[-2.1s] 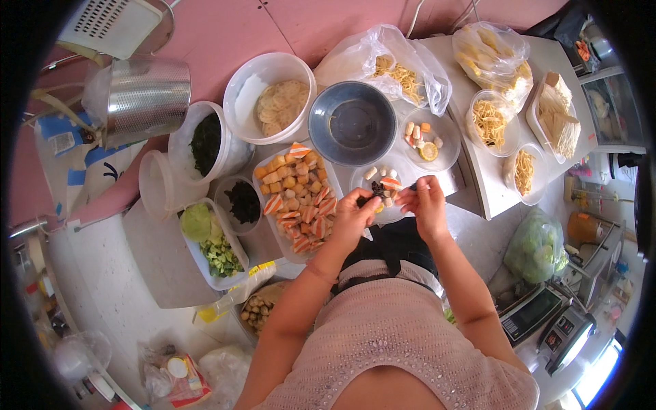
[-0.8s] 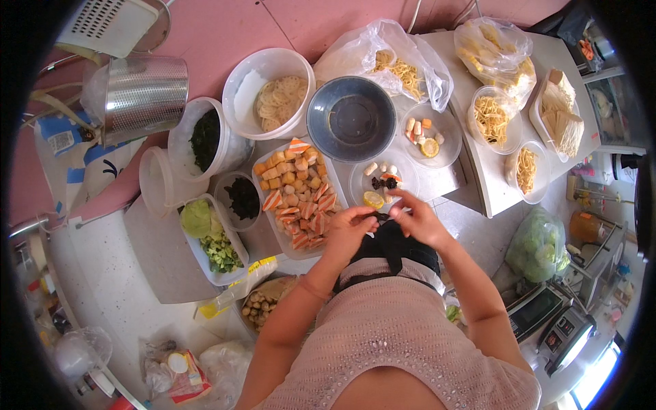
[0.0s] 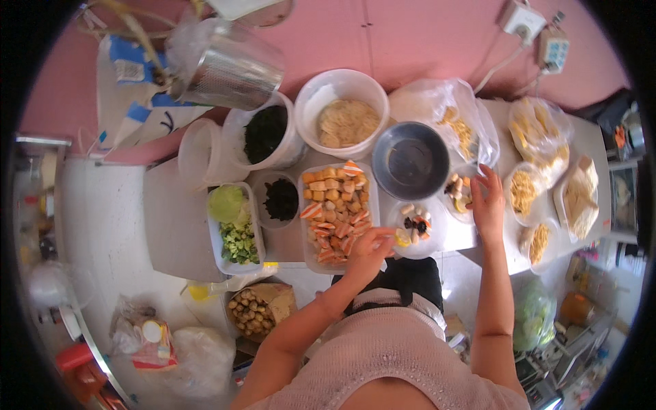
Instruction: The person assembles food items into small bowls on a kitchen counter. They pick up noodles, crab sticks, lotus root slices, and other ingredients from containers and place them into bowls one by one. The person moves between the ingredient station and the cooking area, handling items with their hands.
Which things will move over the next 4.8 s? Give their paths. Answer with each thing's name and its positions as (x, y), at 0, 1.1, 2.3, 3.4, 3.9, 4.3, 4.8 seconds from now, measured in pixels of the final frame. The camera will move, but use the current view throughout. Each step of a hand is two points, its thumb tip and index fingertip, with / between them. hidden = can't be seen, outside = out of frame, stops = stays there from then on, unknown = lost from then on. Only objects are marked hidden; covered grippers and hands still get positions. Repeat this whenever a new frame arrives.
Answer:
lotus root slice: hidden (354, 115) (404, 196) (417, 228) stops
lotus root slice: hidden (356, 99) (449, 155) (459, 218) (465, 193) stops
lotus root slice: hidden hidden hidden hidden (445, 223) (445, 219) (331, 123)
left hand: (389, 239)/(392, 232) (314, 216)/(311, 207) (399, 203)/(395, 190) (457, 221)/(462, 212) (438, 218)/(444, 204) (435, 226)/(439, 209) (325, 117)/(328, 111)
right hand: (473, 182)/(480, 167) (350, 104)/(345, 93) (464, 156)/(459, 143) (476, 218)/(475, 209) (480, 213)/(491, 195) (461, 228)/(463, 220) (477, 349)/(481, 349)

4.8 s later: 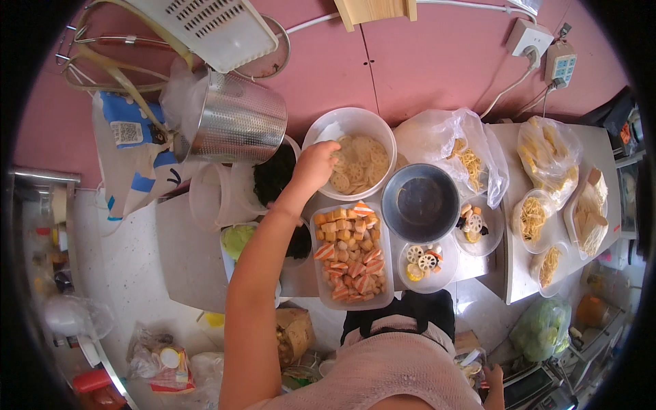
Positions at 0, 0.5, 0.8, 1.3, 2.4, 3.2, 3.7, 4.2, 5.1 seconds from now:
bunch of yellow noodles: hidden hidden hidden hidden (478, 152) (555, 194) (473, 224) stops
lotus root slice: (338, 161) (351, 167) stops
lotus root slice: hidden (341, 153) (439, 246) (476, 230) (476, 230) (476, 230) (476, 230) hidden hidden
left hand: (333, 155)/(335, 148) (337, 150)/(333, 150) (423, 250)/(425, 243) (316, 273)/(312, 266) (367, 282)/(369, 273) (356, 284)/(357, 276) (358, 284)/(362, 276) (360, 284)/(362, 275) (358, 287)/(358, 279)
right hand: (488, 366)/(492, 365) (491, 289)/(493, 281) (446, 259)/(447, 240) (501, 230)/(504, 221) (487, 140)/(478, 128) (574, 175)/(566, 161) (486, 227)/(483, 212) (493, 194)/(490, 185) (504, 118)/(497, 104)

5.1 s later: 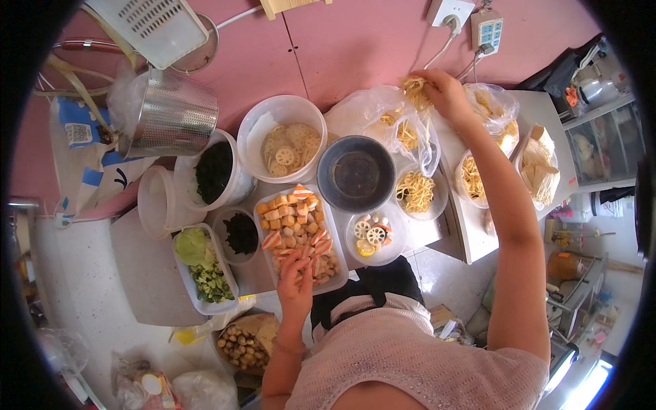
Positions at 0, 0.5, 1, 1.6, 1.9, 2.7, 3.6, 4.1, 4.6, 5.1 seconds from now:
clear plastic bowl of mixed ingredients: (375, 236) (375, 236) (375, 236) (377, 234) (370, 236) (426, 218) (440, 206) (449, 196) (461, 166) (462, 164)
clear plastic bowl of mixed ingredients: (421, 193) (421, 193) (421, 193) (423, 198) (447, 227) (482, 240) (474, 239) stops
plastic bag of corn pieces: (493, 115) (493, 115) (493, 115) (493, 115) (493, 115) (493, 115) (483, 107) (493, 96) stops
bunch of yellow noodles: (415, 191) (415, 191) (415, 191) (419, 197) (443, 225) (481, 237) (476, 233) stops
bunch of yellow noodles: (416, 94) (465, 143) (373, 232) (376, 230) (369, 235) (425, 218) (438, 206) (447, 197) (458, 164) (457, 162)
left hand: (309, 270)/(307, 261) (307, 275)/(306, 266) (329, 270)/(330, 261) (370, 267)/(371, 255) (371, 270)/(370, 267) (412, 251)/(414, 250) (428, 241)/(430, 239) (434, 236)/(436, 235) (452, 196)/(454, 195) (449, 236)/(449, 227)
right hand: (426, 83)/(418, 72) (478, 126)/(460, 113) (399, 234)/(392, 214) (423, 227)/(426, 225) (440, 264)/(443, 261) (471, 268)/(474, 267) (477, 131)/(492, 112) (498, 118)/(507, 99) (528, 226)/(532, 220) (534, 208)/(530, 207)

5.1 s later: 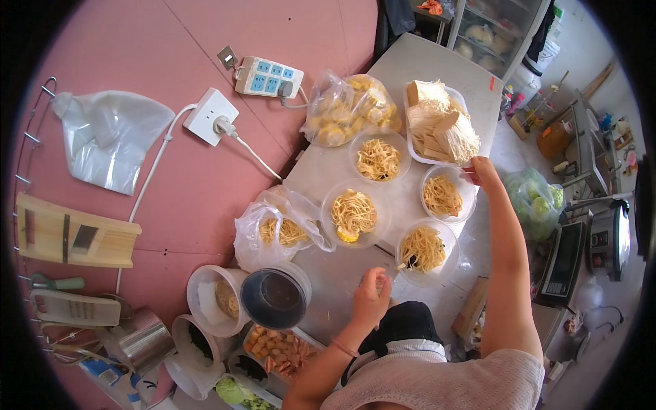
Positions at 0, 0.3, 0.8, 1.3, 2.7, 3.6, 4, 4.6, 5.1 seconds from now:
clear plastic bowl of mixed ingredients: (427, 251) (427, 251) (413, 230) (418, 198) stops
clear plastic bowl of noodles: (447, 194) (447, 194) (446, 186) (451, 157) stops
white tray of enoki mushrooms: (441, 123) (437, 118) (442, 100) stops
clear plastic bowl: (275, 297) (275, 297) (275, 297) (275, 297) (274, 322) (365, 296) (370, 277) (354, 270) (354, 270)
black plastic bowl: hidden hidden hidden hidden (254, 315) (284, 346) (337, 342) (337, 327) (329, 322)
bunch of yellow noodles: (422, 248) (422, 248) (409, 229) (416, 197) stops
left hand: (390, 279)/(384, 272) (403, 283)/(400, 281) (402, 261)/(398, 263) (418, 246)/(403, 227) (278, 363)/(268, 355) (290, 368)/(281, 376) (327, 357)/(318, 362) (330, 342)/(322, 346) (317, 355)/(308, 353)
right hand: (471, 156)/(467, 158) (469, 151)/(464, 149) (468, 173)/(468, 174) (486, 183)/(490, 179) (295, 290)/(286, 277) (382, 311)/(382, 312) (397, 276)/(403, 274) (392, 271)/(402, 265) (338, 117)/(330, 115)

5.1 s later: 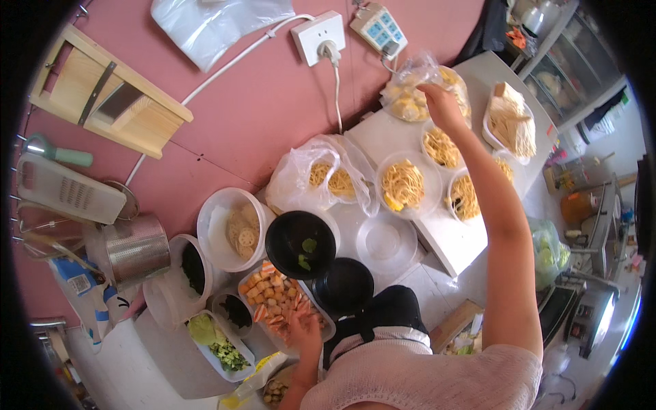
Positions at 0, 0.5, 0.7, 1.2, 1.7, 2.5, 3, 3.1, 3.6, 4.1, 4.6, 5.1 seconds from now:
corn cob slice: hidden hidden hidden (381, 248) (321, 296) stops
orange-striped crab stick: hidden hidden hidden hidden hidden hidden (348, 281) (347, 279) (329, 303) (336, 299) stops
orange-striped crab stick: hidden hidden hidden hidden hidden hidden hidden hidden hidden (381, 255) (375, 235) (375, 235)
left hand: (314, 317)/(306, 312) (315, 318)/(311, 316) (312, 312)/(310, 310) (315, 311)/(313, 308) (295, 335)/(293, 332) (279, 331)/(271, 327) (303, 304)/(296, 295) (301, 303)/(295, 295) (299, 300)/(293, 293) (286, 291)/(278, 282) (336, 304)/(331, 290) (274, 310)/(269, 304)
right hand: (426, 94)/(419, 89) (409, 107)/(401, 101) (411, 108)/(406, 101) (390, 258)/(386, 241) (355, 256)/(351, 250) (304, 298)/(294, 291) (356, 279)/(348, 267) (361, 272)/(352, 258) (330, 304)/(321, 294) (375, 260)/(374, 255) (347, 291)/(345, 284) (323, 294)/(313, 288)

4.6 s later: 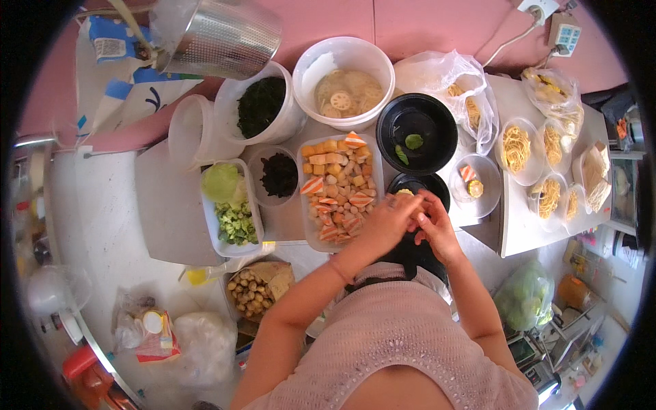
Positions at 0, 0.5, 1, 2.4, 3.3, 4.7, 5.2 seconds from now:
handful of pale fish balls: hidden hidden hidden (339, 217) (382, 203) (407, 185) (407, 185)
handful of mini sausages: hidden hidden hidden (378, 205) (417, 208) (421, 194) (421, 194)
left hand: (408, 215)/(413, 198) (334, 189)/(332, 180) (305, 213)/(303, 202) (339, 225)/(334, 210) (385, 209)/(385, 197) (303, 222)/(299, 215) (312, 212)/(309, 205)
right hand: (427, 208)/(424, 200) (398, 199)/(393, 186) (372, 195)/(362, 181) (379, 204)/(370, 198) (427, 195)/(418, 191) (365, 211)/(363, 203) (362, 216)/(358, 210)

